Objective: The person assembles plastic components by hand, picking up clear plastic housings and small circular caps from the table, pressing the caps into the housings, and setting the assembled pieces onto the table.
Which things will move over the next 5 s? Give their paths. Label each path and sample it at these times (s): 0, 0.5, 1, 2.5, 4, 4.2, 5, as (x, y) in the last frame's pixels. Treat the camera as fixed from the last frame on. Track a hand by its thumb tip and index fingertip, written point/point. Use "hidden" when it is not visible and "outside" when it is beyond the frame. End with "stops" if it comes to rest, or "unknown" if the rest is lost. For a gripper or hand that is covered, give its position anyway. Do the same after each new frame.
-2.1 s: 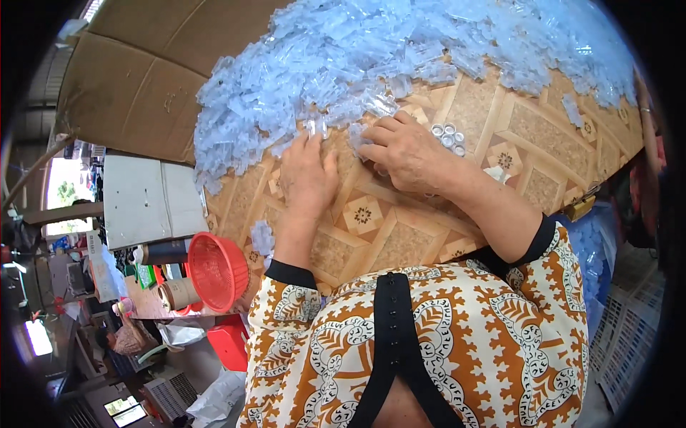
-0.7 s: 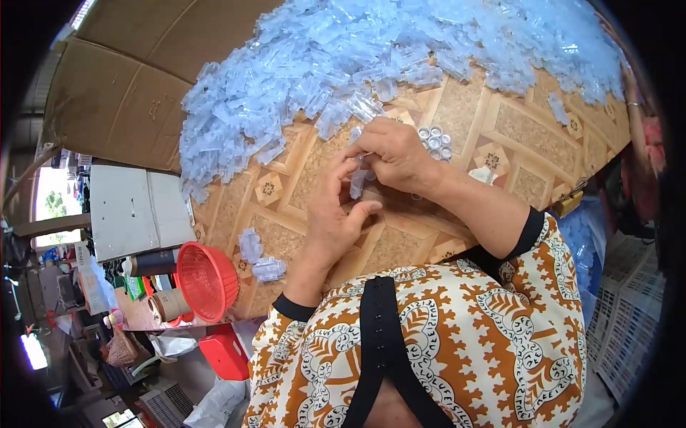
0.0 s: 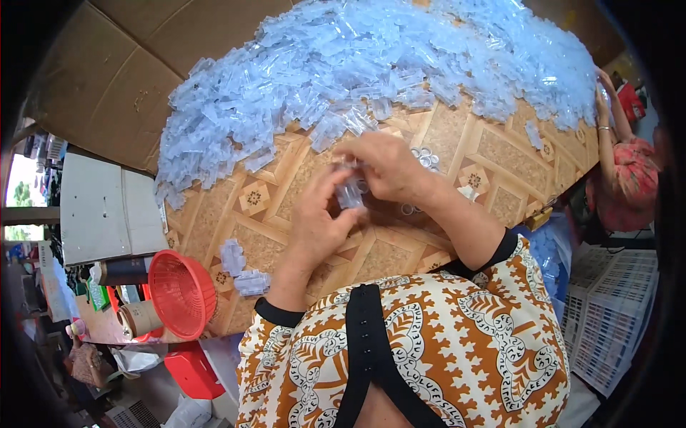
clear plastic housing half: (347, 195) (331, 174) (292, 167) (308, 156) (311, 157) (306, 157) (328, 163)
clear plastic housing half: hidden (371, 124) (333, 156) (311, 128) (313, 118) (311, 126) (336, 148)
clear plastic housing half: (352, 174) (322, 194) (322, 194) (322, 194) hidden hidden hidden
left hand: (357, 209)/(348, 171) (347, 189)/(323, 158) (311, 168)/(279, 154) (329, 168)/(293, 137) (333, 168)/(295, 142) (328, 168)/(290, 137) (345, 184)/(316, 137)
right hand: (360, 163)/(348, 151) (376, 134)/(375, 113) (345, 158)/(335, 145) (333, 136)/(320, 110) (306, 93)/(295, 99) (301, 102)/(288, 110) (344, 176)/(322, 124)

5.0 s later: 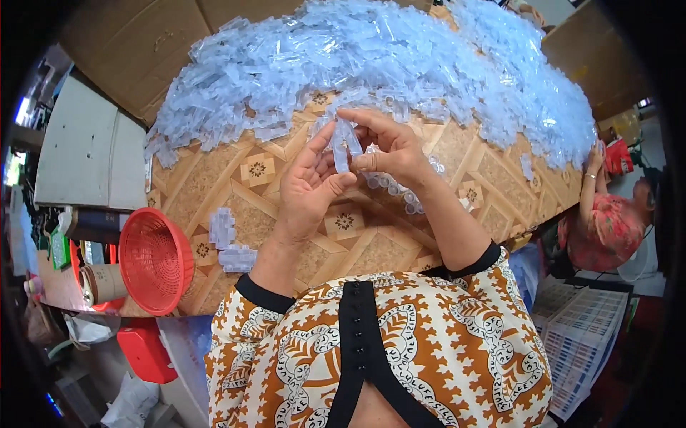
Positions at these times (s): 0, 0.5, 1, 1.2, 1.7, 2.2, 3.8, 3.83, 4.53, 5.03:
clear plastic housing half: (340, 152) (341, 154) (341, 154) (345, 152) (343, 153) (347, 152) (347, 160) (348, 162) (390, 201) (384, 204)
clear plastic housing half: (352, 139) (359, 146) (359, 143) (353, 147) (355, 147) (351, 150) (353, 158) (353, 160) (393, 199) (386, 202)
small round clear cap: (411, 209) (411, 209) (411, 209) (411, 209) (411, 209) (411, 209) (411, 209) (411, 209) (446, 190) (393, 198)
left hand: (354, 175)/(332, 125) (347, 182)/(326, 134) (347, 187)/(324, 132) (350, 188)/(323, 131) (346, 188)/(323, 133) (346, 186)/(325, 134) (335, 163)/(329, 141) (340, 168)/(335, 145) (384, 210)/(374, 184) (386, 213)/(380, 188)
right hand: (355, 167)/(341, 114) (357, 188)/(341, 125) (358, 186)/(347, 121) (358, 190)/(345, 123) (360, 185)/(341, 123) (357, 188)/(340, 125) (357, 170)/(351, 140) (370, 164)/(363, 141) (444, 191)/(446, 187) (392, 202)/(389, 189)

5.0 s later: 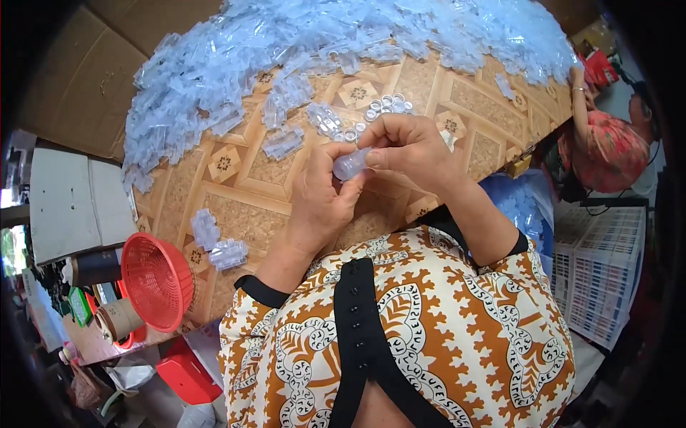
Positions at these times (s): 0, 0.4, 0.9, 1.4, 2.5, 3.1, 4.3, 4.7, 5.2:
clear plastic housing half: (349, 166) (360, 179) (365, 195) (232, 206) (226, 222) stops
clear plastic housing half: (352, 163) (362, 176) (366, 193) (232, 203) (227, 221) stops
clear plastic housing half: (325, 119) (325, 119) (325, 119) (326, 126) (320, 114) (339, 100) (345, 94) stops
clear plastic housing half: (283, 142) (283, 142) (283, 142) (283, 142) (306, 125) (313, 123) (323, 132) (326, 125) (323, 123)
clear plastic housing half: hidden hidden hidden hidden hidden hidden (411, 71) (396, 69) (365, 81)
small round clear cap: (367, 156) (374, 171) hidden hidden hidden hidden hidden hidden hidden
left hand: (363, 174)/(348, 148) (371, 188)/(361, 164) (378, 202)/(372, 176) (249, 225)/(246, 207) (314, 137)/(289, 111) (330, 143)/(301, 114) (341, 148)/(312, 117) (342, 141)/(316, 110) (340, 141)/(312, 106)
right hand: (365, 161)/(359, 147) (372, 174)/(360, 155) (370, 188)/(359, 174) (342, 123)/(323, 114) (333, 126)/(322, 111) (349, 96)/(340, 82) (419, 55)/(422, 55) (403, 85)/(406, 60) (374, 101)/(360, 64)

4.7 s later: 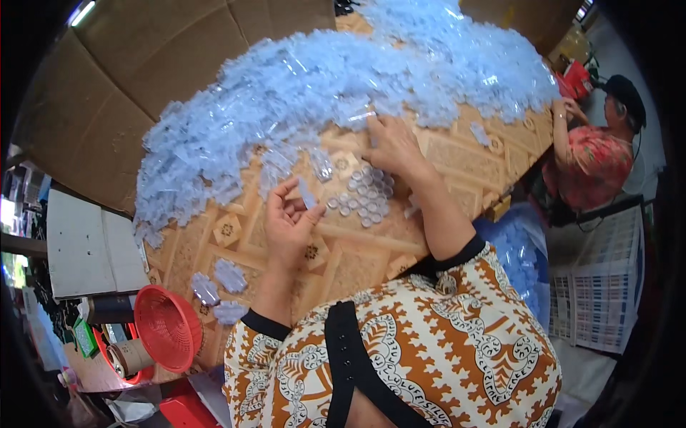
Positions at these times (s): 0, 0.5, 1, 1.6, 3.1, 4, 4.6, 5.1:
clear plastic housing half: (364, 134) (337, 154) (305, 185) (306, 188) (307, 190) stops
right hand: (371, 149)/(373, 125) (344, 172)/(332, 139) (316, 210)/(300, 168) (315, 217)/(301, 174) (321, 213)/(306, 177) (322, 216)/(303, 169) (323, 214)/(300, 174) (321, 218)/(301, 177)

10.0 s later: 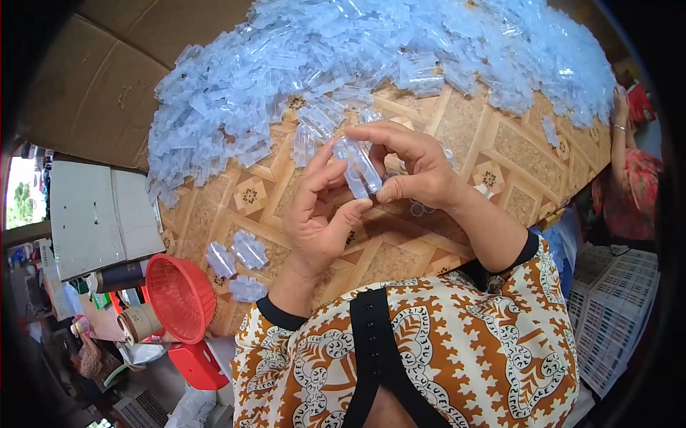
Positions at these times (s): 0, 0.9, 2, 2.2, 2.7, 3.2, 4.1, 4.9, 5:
clear plastic housing half: (353, 170) (357, 173) (371, 264) (377, 270) (385, 268) (385, 264) (382, 251) (364, 240) (374, 240)
clear plastic housing half: (364, 165) (365, 168) (375, 261) (381, 268) (389, 265) (389, 262) (384, 248) (366, 237) (376, 237)
left hand: (365, 204)/(343, 162) (366, 206)/(345, 164) (382, 293)/(350, 247) (385, 298)/(354, 254) (390, 296)/(365, 251) (390, 292)/(367, 247) (382, 272)/(370, 232) (374, 247)/(360, 223) (385, 249)/(373, 223)
right hand: (376, 204)/(352, 133) (377, 205)/(351, 140) (392, 305)/(373, 221) (397, 309)/(378, 227) (404, 306)/(388, 225) (399, 294)/(391, 228) (384, 279)/(382, 230) (420, 203)/(414, 194) (417, 203)/(415, 201)

